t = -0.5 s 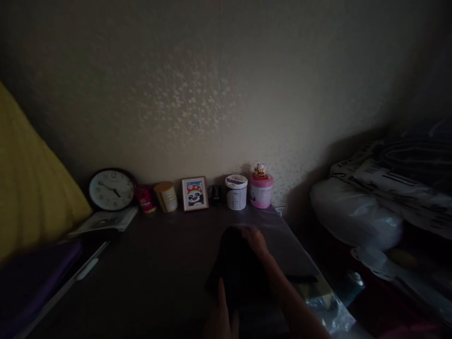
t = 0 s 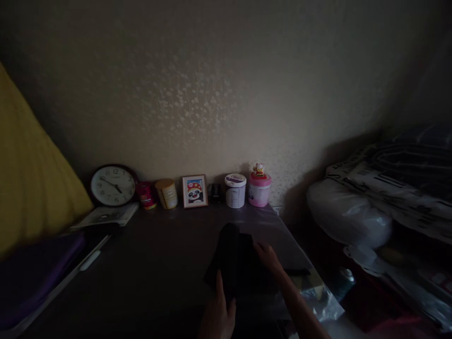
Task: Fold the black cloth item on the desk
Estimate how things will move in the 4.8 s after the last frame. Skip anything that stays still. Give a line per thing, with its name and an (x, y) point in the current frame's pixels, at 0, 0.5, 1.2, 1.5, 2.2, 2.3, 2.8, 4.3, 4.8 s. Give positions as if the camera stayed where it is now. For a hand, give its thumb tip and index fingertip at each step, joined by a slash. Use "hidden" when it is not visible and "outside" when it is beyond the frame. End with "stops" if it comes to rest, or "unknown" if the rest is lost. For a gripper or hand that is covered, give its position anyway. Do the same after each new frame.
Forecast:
right hand: (254, 243)/(251, 248) (242, 240)/(240, 237) (223, 241)/(220, 243) (221, 253)/(216, 250) (224, 255)/(217, 253) (224, 244)/(217, 242) (253, 232)/(248, 234) (228, 246)/(227, 237) (224, 245)/(223, 236)

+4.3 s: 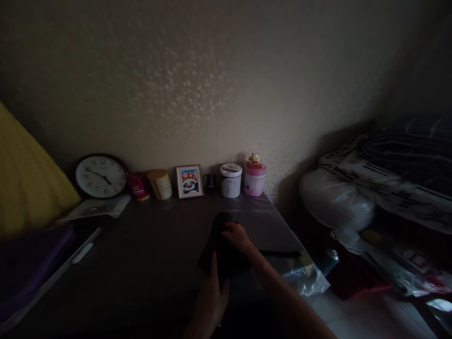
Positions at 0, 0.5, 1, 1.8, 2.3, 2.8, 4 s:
right hand: (225, 233)/(224, 225) (221, 233)/(220, 224) (215, 234)/(214, 224) (216, 251)/(208, 248) (218, 219)/(214, 215) unknown

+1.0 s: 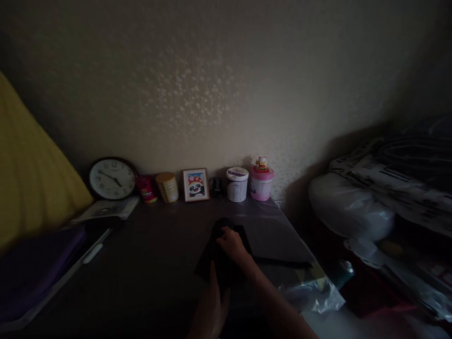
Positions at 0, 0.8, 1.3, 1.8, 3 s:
right hand: (221, 240)/(220, 229) (222, 259)/(214, 255) (224, 224)/(220, 220) unknown

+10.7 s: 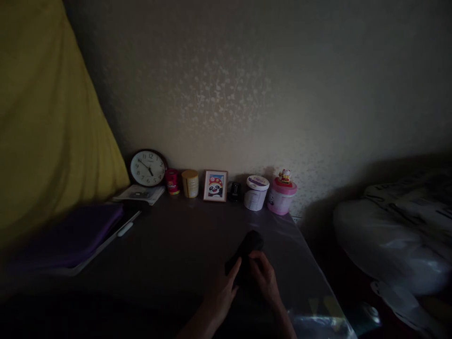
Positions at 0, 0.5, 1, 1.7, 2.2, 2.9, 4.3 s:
black folding umbrella: (243, 262) (242, 262) (241, 262) (237, 263) (236, 263) (237, 262) (231, 258)
left hand: (234, 287)/(240, 259) (234, 287)/(242, 262) (231, 290)/(237, 259) (223, 300)/(228, 265) (218, 297)/(225, 263) (218, 296)/(225, 264) (205, 278)/(208, 251)

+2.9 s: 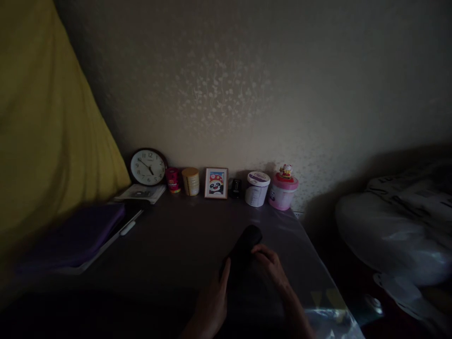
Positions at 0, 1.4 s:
left hand: (222, 291)/(227, 260) (208, 274)/(210, 247)
right hand: (256, 253)/(252, 253) (280, 267)/(275, 264)

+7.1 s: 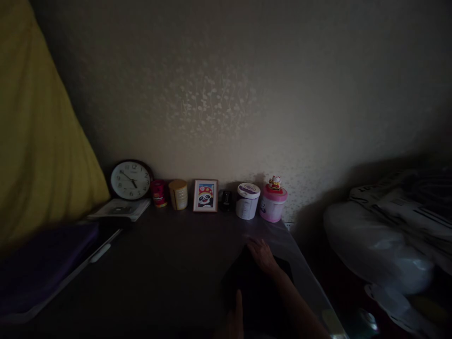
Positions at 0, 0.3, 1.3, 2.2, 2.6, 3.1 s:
left hand: (233, 324)/(240, 294) (238, 318)/(236, 295) (240, 336)/(232, 295) (248, 331)/(238, 315) (248, 334)/(238, 315) (246, 336)/(239, 320)
right hand: (250, 247)/(245, 244) (243, 257)/(239, 258) (286, 289)/(285, 282) (238, 283)/(233, 267) (234, 286)/(230, 272) (228, 292)/(223, 296)

